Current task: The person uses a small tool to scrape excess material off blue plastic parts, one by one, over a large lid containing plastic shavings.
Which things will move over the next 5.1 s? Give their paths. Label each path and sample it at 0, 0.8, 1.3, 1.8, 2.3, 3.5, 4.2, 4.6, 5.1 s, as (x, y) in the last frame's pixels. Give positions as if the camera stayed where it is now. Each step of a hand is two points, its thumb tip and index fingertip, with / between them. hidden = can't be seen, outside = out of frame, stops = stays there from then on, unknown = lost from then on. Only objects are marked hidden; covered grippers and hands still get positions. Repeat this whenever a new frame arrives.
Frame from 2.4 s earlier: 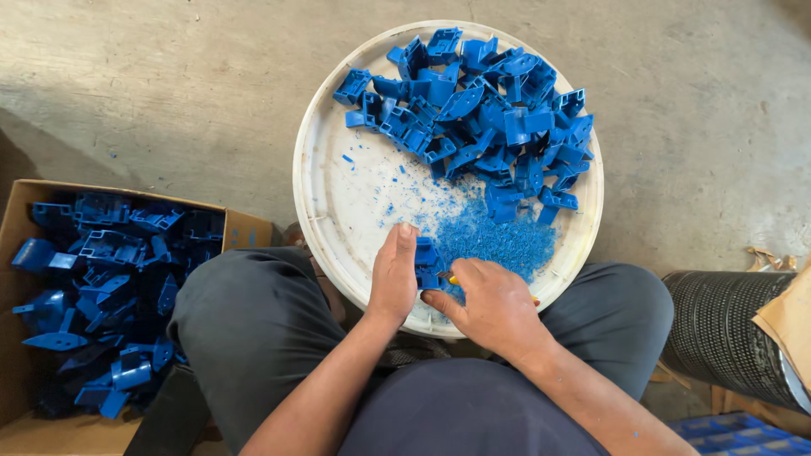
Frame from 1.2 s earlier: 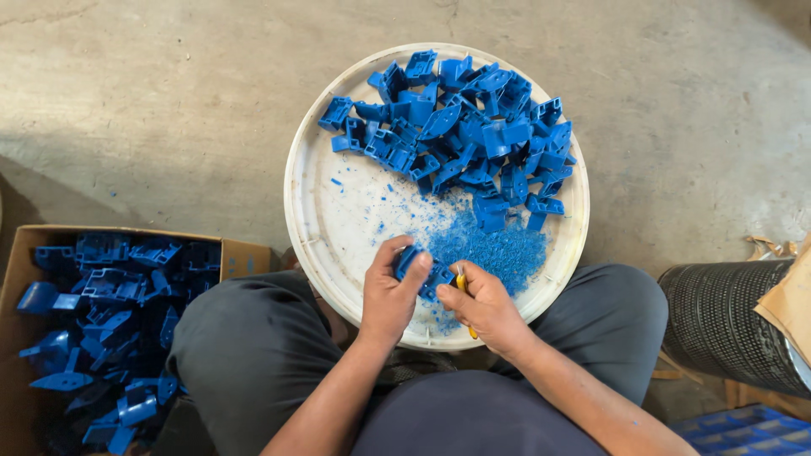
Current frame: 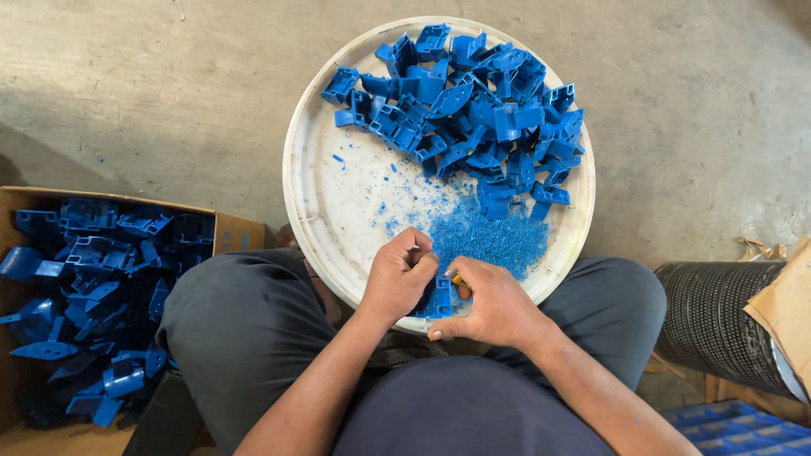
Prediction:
blue plastic part: (436, 293) (433, 294) (433, 296) (430, 292) (428, 290) (433, 279) (432, 280) (432, 280) (426, 271)
yellow utility knife: (461, 284) (456, 286) (456, 288) (452, 297) (453, 304) (461, 271) (461, 271) (458, 275) (458, 280)
left hand: (434, 257)/(428, 260) (432, 256)/(422, 260) (432, 257)/(420, 261) (429, 254)/(418, 259) (427, 252)/(416, 257) (421, 241)/(434, 260) (422, 241)/(435, 259) (425, 242)/(432, 265) (407, 238)/(417, 261)
right hand: (431, 341)/(454, 284) (427, 336)/(454, 287) (425, 336)/(459, 294) (421, 324)/(457, 306) (421, 320)/(462, 312) (428, 290)/(459, 274) (428, 289)/(462, 276) (429, 291)/(461, 284) (431, 288)/(450, 285)

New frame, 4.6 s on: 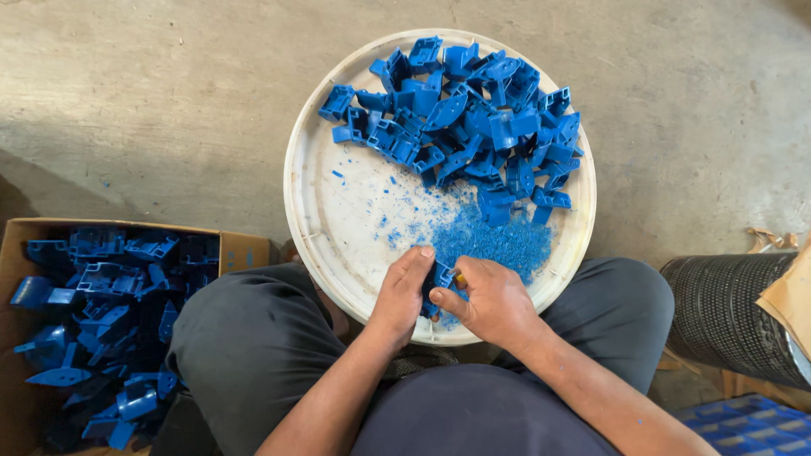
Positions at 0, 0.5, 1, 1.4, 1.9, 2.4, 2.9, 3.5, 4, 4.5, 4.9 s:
blue plastic part: (436, 286) (429, 277) (431, 274) (434, 272) (423, 272) (431, 264) (432, 261) (425, 273) (427, 284) stops
yellow utility knife: (461, 280) (461, 285) (456, 272) (455, 285) (467, 275) (460, 276) (461, 281) (465, 276) (456, 278) (451, 283) (451, 296)
left hand: (426, 249)/(435, 271) (409, 245)/(419, 268) (413, 247)/(423, 270) (414, 248)/(421, 271) (416, 248)/(422, 259) (420, 265)/(423, 260) (422, 267)/(426, 261) (412, 245)/(423, 256) (422, 247)/(425, 262) stops
right hand: (432, 298)/(465, 289) (435, 294)/(454, 290) (430, 290)/(459, 277) (433, 293)/(462, 291) (435, 289)/(455, 270) (426, 293)/(455, 279) (428, 284)/(461, 290) (428, 306)/(454, 278) (420, 328)/(448, 275) (418, 318)/(451, 284) (419, 314)/(451, 289)

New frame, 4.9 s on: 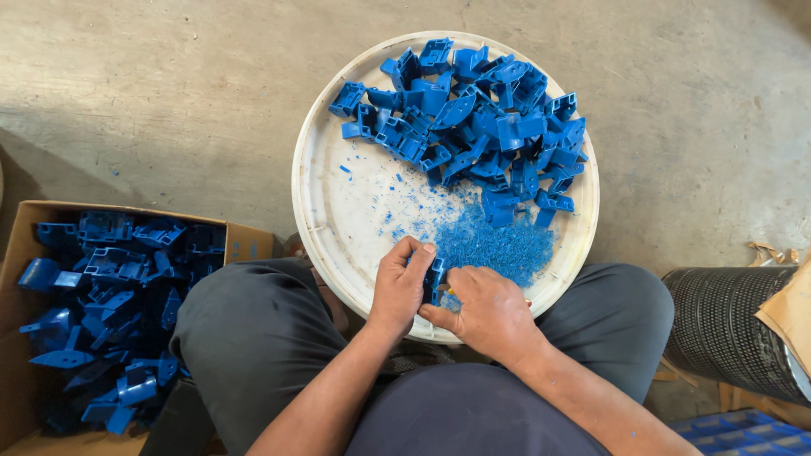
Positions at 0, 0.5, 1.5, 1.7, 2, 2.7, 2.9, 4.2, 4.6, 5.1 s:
blue plastic part: (433, 281) (432, 280) (425, 274) (423, 269) (426, 266) (423, 262) (426, 271) stops
yellow utility knife: (455, 298) (456, 287) (452, 302) (464, 286) (460, 283) (459, 290) (460, 289) stops
left hand: (431, 245)/(427, 265) (429, 246)/(425, 267) (407, 240)/(413, 258) (394, 245)/(403, 249) (398, 246)/(409, 245) (394, 236)/(407, 242) (410, 240)/(420, 248) (411, 235)/(417, 255) stops
right hand: (422, 315)/(455, 292) (421, 315)/(455, 289) (422, 309)/(460, 312) (431, 297)/(462, 294) (429, 289)/(458, 290) (435, 294)/(459, 300) (467, 262)/(469, 271) (431, 306)/(451, 278) stops

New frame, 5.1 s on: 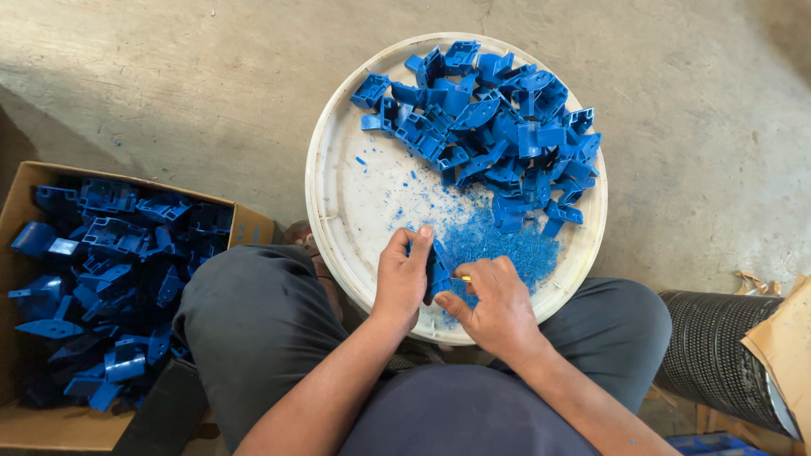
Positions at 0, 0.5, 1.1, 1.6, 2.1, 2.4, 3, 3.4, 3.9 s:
blue plastic part: (438, 270) (437, 278) (441, 278) (441, 281) (435, 279) (435, 282) (440, 259) (416, 250) (425, 237)
yellow utility knife: (468, 280) (482, 285) (484, 287) (485, 293) (476, 303) (469, 299) (469, 292) (465, 304) (446, 277)
left hand: (425, 229)/(428, 252) (442, 242)/(432, 263) (443, 239)/(436, 260) (441, 240)/(435, 260) (435, 239)/(433, 259) (441, 250)/(434, 270) (414, 244)/(417, 246) (400, 220)/(404, 233) (422, 218)/(422, 216)
right hand: (436, 300)/(456, 277) (431, 316)/(457, 293) (431, 316)/(465, 295) (430, 316)/(467, 307) (452, 299)/(446, 286) (451, 303)/(447, 298) (451, 268)/(455, 261) (468, 290)/(444, 270) (454, 290)/(436, 272)

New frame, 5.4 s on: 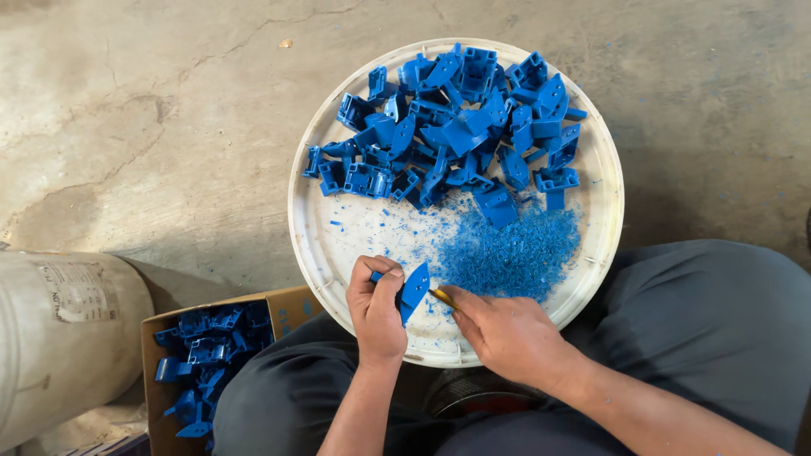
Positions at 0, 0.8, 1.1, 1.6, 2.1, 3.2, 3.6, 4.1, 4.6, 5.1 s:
blue plastic part: (409, 290) (433, 277) (399, 270) (402, 289) (402, 291) (400, 291) (404, 289) (408, 282) (399, 293) (404, 297)
yellow utility knife: (445, 298) (453, 302) (432, 299) (432, 300) (431, 306) (438, 302) (433, 319) (443, 291) (437, 310) (430, 327)
left hand: (396, 273)/(394, 279) (421, 266)/(420, 266) (388, 263)/(386, 262) (390, 273)/(385, 273) (389, 274)/(386, 274) (387, 273)/(384, 275) (392, 272)/(388, 268) (390, 264)/(394, 253) (389, 271)/(384, 268) (393, 277)/(391, 271)
right hand: (456, 319)/(445, 289) (462, 276)/(457, 256) (444, 317)/(434, 288) (442, 317)/(432, 288) (442, 321)/(429, 293) (446, 315)/(443, 300) (441, 332)/(435, 314) (458, 296)/(438, 290) (447, 325)/(437, 301) (436, 338)/(430, 332)

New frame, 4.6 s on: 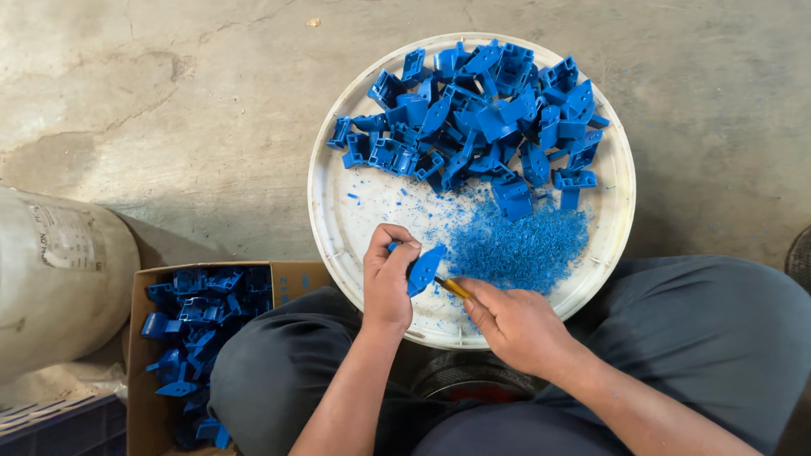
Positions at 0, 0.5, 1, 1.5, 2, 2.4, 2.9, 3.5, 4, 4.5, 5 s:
blue plastic part: (421, 269) (426, 273) (428, 278) (431, 280) (430, 278) (428, 273) (427, 274) (418, 261) (460, 273) (440, 286) (444, 292)
yellow utility knife: (457, 290) (448, 306) (455, 298) (457, 300) (461, 306) (458, 292) (458, 292) (479, 288) (501, 253) (473, 300) (472, 304)
left hand: (413, 247)/(409, 243) (418, 252)/(416, 246) (422, 256)/(421, 250) (425, 258)/(424, 252) (423, 256)/(421, 250) (419, 252)/(415, 248) (417, 251)/(412, 247) (406, 241)/(404, 238) (474, 293)/(469, 253) (463, 327)/(460, 272) (461, 330)/(465, 285)
right hand: (467, 305)/(457, 282) (454, 316)/(447, 312) (463, 313)/(452, 296) (463, 313)/(464, 307) (467, 322)/(454, 297) (472, 311)/(462, 288) (471, 313)/(461, 284) (478, 301)/(477, 282) (488, 267)/(485, 274) (478, 308)/(476, 291) (474, 317)/(477, 296)

